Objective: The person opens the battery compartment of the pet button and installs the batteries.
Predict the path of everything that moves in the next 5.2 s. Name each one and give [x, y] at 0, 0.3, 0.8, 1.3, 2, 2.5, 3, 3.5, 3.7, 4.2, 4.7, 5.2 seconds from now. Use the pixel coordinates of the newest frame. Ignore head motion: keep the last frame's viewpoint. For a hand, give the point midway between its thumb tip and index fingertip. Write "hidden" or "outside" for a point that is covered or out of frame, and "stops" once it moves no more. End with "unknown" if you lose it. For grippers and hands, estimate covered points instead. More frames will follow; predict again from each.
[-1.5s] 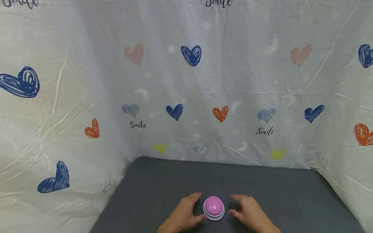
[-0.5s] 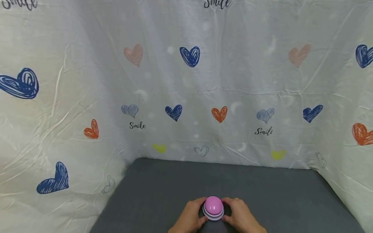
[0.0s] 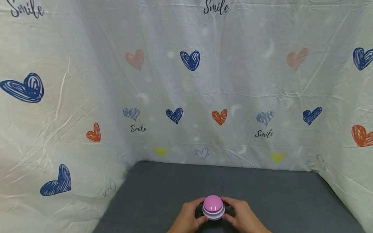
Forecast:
pink and white round pet button: [213, 207] [214, 200] [212, 193] [211, 197] [213, 207] [213, 211] stops
white battery compartment cover: hidden hidden hidden [210, 201] [213, 213] [214, 215] [214, 217] [214, 217] [214, 217] [211, 217] hidden hidden
left hand: [197, 206] [196, 198] [192, 190] [191, 190] [193, 201] [195, 205] [196, 208] stops
right hand: [208, 205] [208, 197] [209, 192] [208, 194] [210, 211] [211, 215] [212, 216] [209, 207] [205, 212] [204, 218] stops

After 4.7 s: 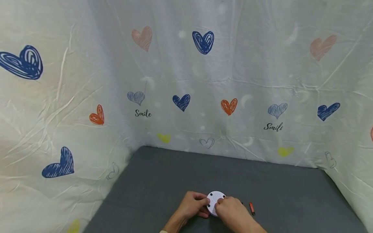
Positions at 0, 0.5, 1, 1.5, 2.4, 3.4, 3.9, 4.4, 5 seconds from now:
white battery compartment cover: hidden hidden hidden [213, 207] [214, 203] [270, 205] [272, 210] [273, 215] hidden
right hand: [209, 207] [208, 208] [206, 208] [204, 208] [208, 201] [257, 207] unknown

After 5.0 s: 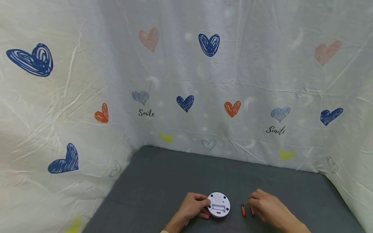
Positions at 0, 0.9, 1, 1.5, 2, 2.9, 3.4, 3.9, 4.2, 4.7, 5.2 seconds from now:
orange and black battery: [244, 210] hidden hidden hidden [229, 203] [220, 206] stops
right hand: [238, 204] [229, 211] [228, 211] [225, 205] [215, 201] [207, 204] [206, 204] [205, 204] [207, 203] [216, 200] [214, 202]

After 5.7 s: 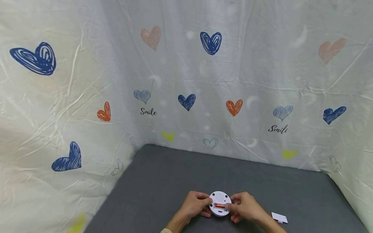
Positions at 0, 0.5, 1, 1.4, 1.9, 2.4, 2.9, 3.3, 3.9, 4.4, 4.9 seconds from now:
right hand: [213, 202] [214, 202] [214, 203] [214, 203] [214, 203] [222, 194] [237, 194] [240, 201] [241, 208] [239, 211] [238, 208]

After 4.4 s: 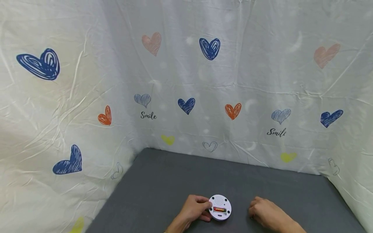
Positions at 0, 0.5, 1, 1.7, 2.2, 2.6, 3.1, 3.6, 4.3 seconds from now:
orange and black battery: [252, 213] [249, 212] [246, 211] [232, 207] [222, 207] [216, 208] [215, 210] [217, 211] [219, 213]
right hand: [238, 214] [238, 211] [234, 210] [219, 205] [209, 205] [203, 206] [204, 209] [204, 211] [213, 205]

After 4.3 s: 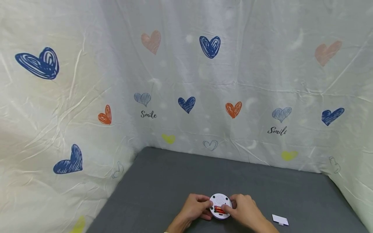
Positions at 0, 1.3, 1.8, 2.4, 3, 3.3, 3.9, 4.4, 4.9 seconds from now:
white battery compartment cover: [280, 220] [280, 220] [280, 220] [280, 220] [280, 220] [280, 220] [275, 218] [274, 212] [264, 206]
right hand: [213, 203] [209, 201] [210, 201] [226, 196] [257, 206] [266, 218] [263, 221] [263, 217] [252, 209]

